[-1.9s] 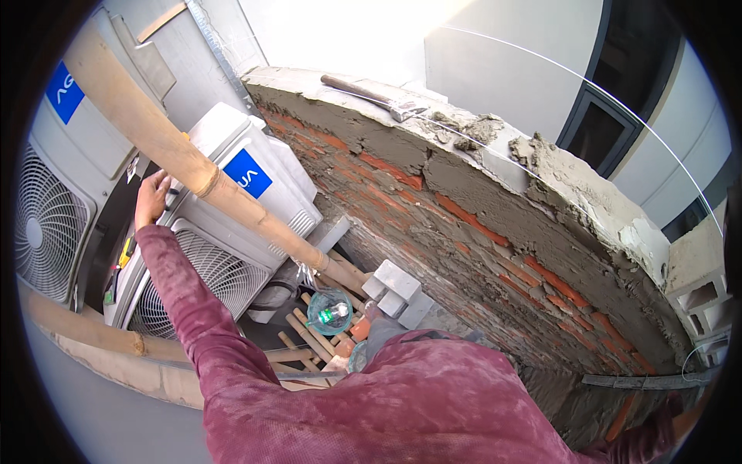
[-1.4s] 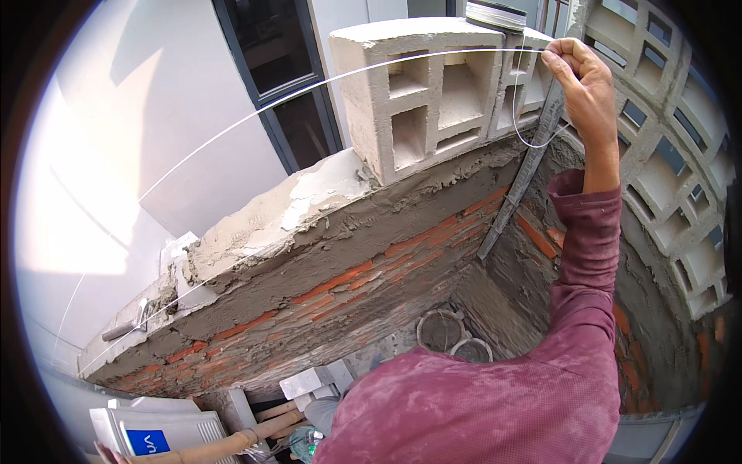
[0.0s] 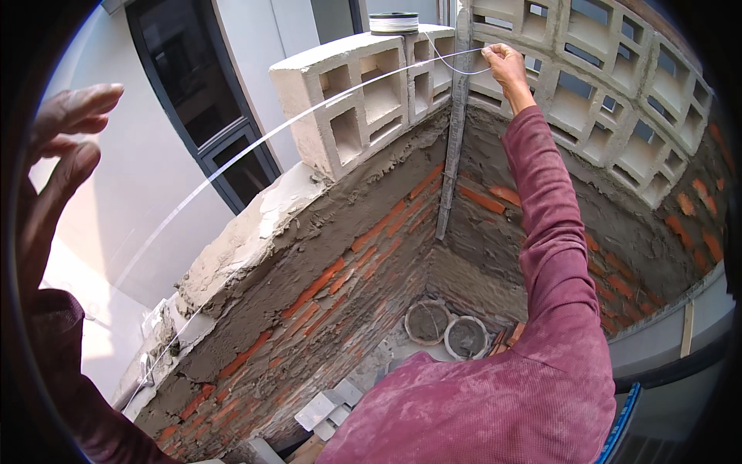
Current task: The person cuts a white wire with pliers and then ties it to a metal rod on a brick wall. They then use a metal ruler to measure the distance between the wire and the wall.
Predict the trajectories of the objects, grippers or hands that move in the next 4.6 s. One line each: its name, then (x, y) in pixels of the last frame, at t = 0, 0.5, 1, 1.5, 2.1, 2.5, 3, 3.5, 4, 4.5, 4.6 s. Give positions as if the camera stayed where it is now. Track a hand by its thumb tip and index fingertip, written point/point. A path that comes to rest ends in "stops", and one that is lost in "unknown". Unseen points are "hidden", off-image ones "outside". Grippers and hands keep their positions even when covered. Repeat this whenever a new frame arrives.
white string line: (290, 122) (358, 78) (405, 58) (409, 83) (404, 161) (264, 372) outside outside outside outside outside
spool of white string: (394, 23) (394, 23) (406, 0) outside (351, 44) (207, 326) outside hidden outside hidden hidden
left hand: (95, 144)/(108, 95) (400, 11)/(370, 2) (417, 15)/(394, 1) (429, 11)/outside (373, 72)/(376, 40) (240, 271)/(242, 241) (209, 447)/(200, 433) unknown
right hand: (481, 49)/(482, 51) (484, 43)/(485, 45) (480, 43)/(479, 45) (481, 44)/(480, 44) (449, 45)/(437, 41) (241, 169)/(229, 156) (173, 423)/(158, 428) unknown

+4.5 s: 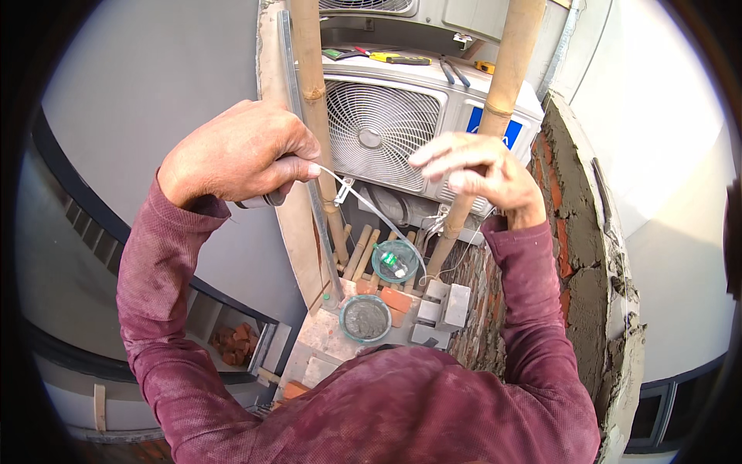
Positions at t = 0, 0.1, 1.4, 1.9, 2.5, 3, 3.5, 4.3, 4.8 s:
white string line: (377, 212) (358, 233) (319, 203) (375, 239) (398, 239) (394, 248) (355, 263) hidden hidden
spool of white string: (255, 201) (239, 207) (240, 196) hidden hidden (247, 230) (245, 237) (347, 61) hidden
blue-handled cutting pliers: (453, 72) (453, 72) (395, 188) (339, 236) (338, 233) (329, 248) (333, 266) (370, 295) (416, 291)
left hand: (314, 169)/(288, 173) (285, 173)/(267, 173) (270, 170)/(264, 171) (288, 185)/(283, 183) (292, 192)/(289, 190) (280, 209)/(280, 207) (272, 216)/(266, 215) (364, 37)/(357, 45) (359, 26)/(356, 28)
right hand: (447, 172)/(430, 162) (437, 105)/(431, 99) (394, 218)/(375, 220) (357, 261)/(343, 259) (358, 261)/(344, 258) (348, 270)/(344, 273) (348, 290)/(348, 281) (385, 315)/(375, 305) (418, 315)/(411, 314)

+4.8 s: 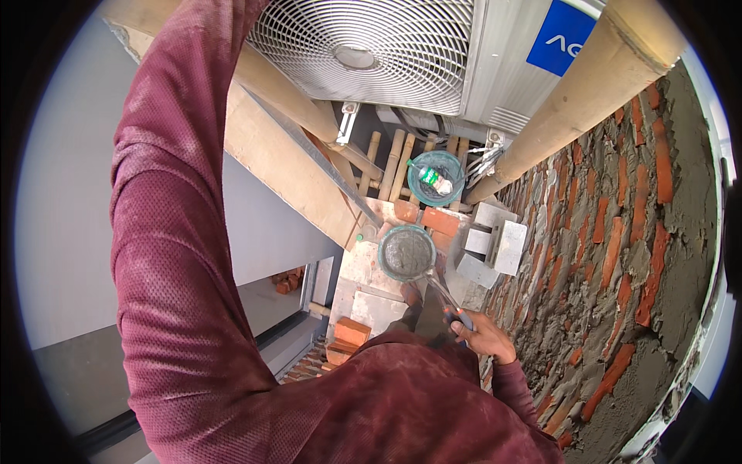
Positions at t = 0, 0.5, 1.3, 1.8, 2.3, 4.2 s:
blue-handled cutting pliers: (450, 302) (437, 288) (446, 300) (443, 288) (454, 226) (333, 208)
short thin metal tie wire: hidden hidden hidden (352, 130) (292, 188) (317, 256)
right hand: (452, 324)/(446, 313) (443, 306)/(439, 303) (447, 316)/(445, 312) (444, 302)/(442, 299) (417, 277)/(424, 256) (334, 261)/(331, 240)

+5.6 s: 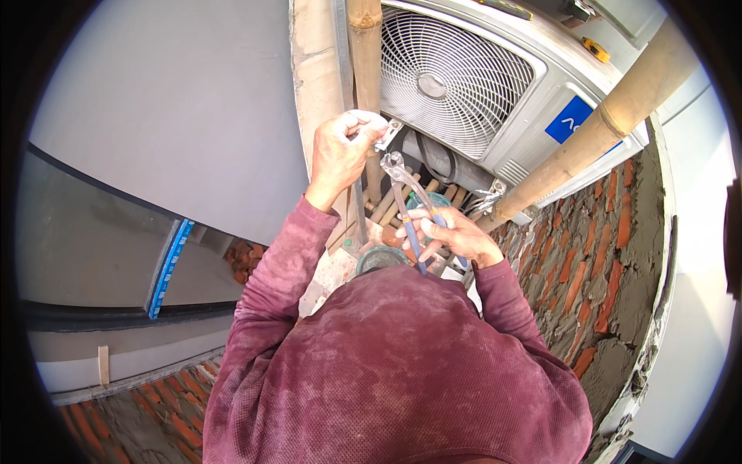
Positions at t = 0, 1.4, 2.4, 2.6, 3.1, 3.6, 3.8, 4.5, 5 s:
white string line: hidden hidden hidden hidden hidden hidden (530, 218) (575, 328) outside
blue-handled cutting pliers: (415, 209) (466, 85) (552, 46) (566, 41) hidden hidden hidden hidden hidden
short thin metal tie wire: (378, 145) (346, 217) hidden hidden hidden hidden hidden hidden hidden
left hand: (381, 127)/(382, 125) (342, 219)/(346, 214) (346, 256)/(354, 259) (365, 243)/(363, 250) (358, 258)/(351, 265) (318, 268)/(314, 278) (318, 259)/(318, 267) (421, 246)/(417, 249) (449, 399)/(446, 395)
right hand: (422, 223)/(404, 218) (471, 80)/(439, 80) (532, 21)/(541, 23) (491, 3)/(508, 12) (518, 231)/(518, 227) (490, 208)/(492, 208) (516, 229)/(517, 230) (464, 437)/(465, 434) unknown

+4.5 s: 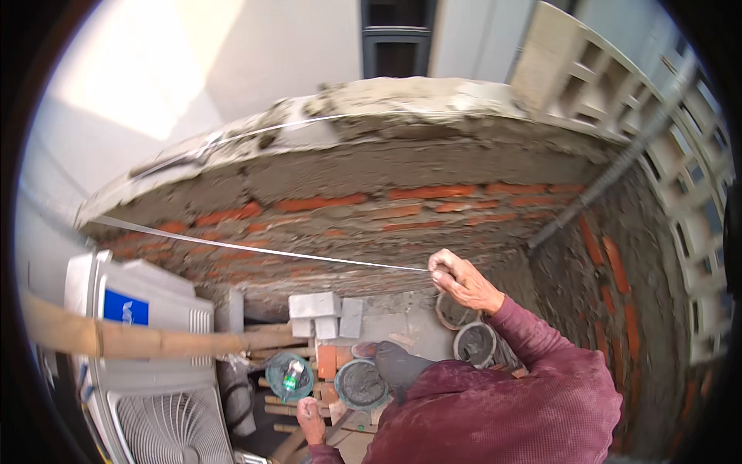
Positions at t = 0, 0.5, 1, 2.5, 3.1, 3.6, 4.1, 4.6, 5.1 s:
white string line: (267, 252) (552, 86) (439, 5) (400, 227) (394, 252) (364, 258) (398, 246) (350, 260) (354, 259)
short thin metal tie wire: hidden hidden hidden (552, 221) (551, 227) (548, 235) (558, 254) (557, 247) (547, 270)
left hand: (311, 402)/(316, 402) (414, 304)/(412, 308) (483, 259)/(481, 262) (551, 219)/(550, 226) (553, 236)/(549, 236) (545, 242)/(544, 244) (556, 251)/(551, 257) (563, 253)/(552, 260) (546, 269)/(544, 264)
right hand: (437, 275)/(434, 275) (662, 143)/(657, 142) (674, 106)/(672, 108) (558, 219)/(555, 219) (555, 246)/(551, 249) (552, 248)/(550, 250) (574, 270)/(571, 264) (568, 256)/(568, 240) (560, 273)/(560, 252)

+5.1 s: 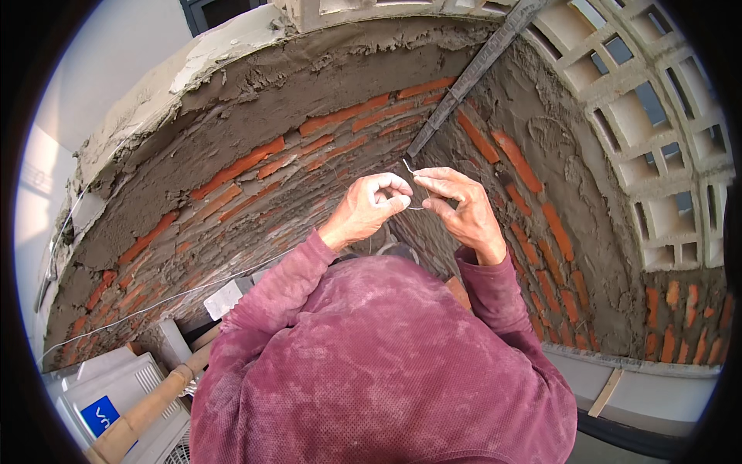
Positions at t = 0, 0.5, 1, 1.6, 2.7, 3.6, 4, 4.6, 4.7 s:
white string line: (180, 295) (175, 317) (184, 306) (172, 312) stops
short thin metal tie wire: (408, 204) (403, 206) (403, 196) (394, 204) (398, 220) (396, 226) (391, 224) stops
left hand: (407, 203)/(405, 195) (412, 220)/(409, 209) (415, 220)/(412, 203) (394, 205)/(397, 199) (397, 211)/(394, 200) (389, 214)/(395, 217) (388, 209)/(393, 213) stops
right hand: (428, 203)/(418, 179) (432, 223)/(418, 210) (431, 218)/(413, 198) (431, 223)/(399, 202) (405, 219)/(406, 216) (416, 215)/(413, 211) (406, 221)/(404, 212) (409, 223)/(403, 222) (416, 217)/(409, 217)

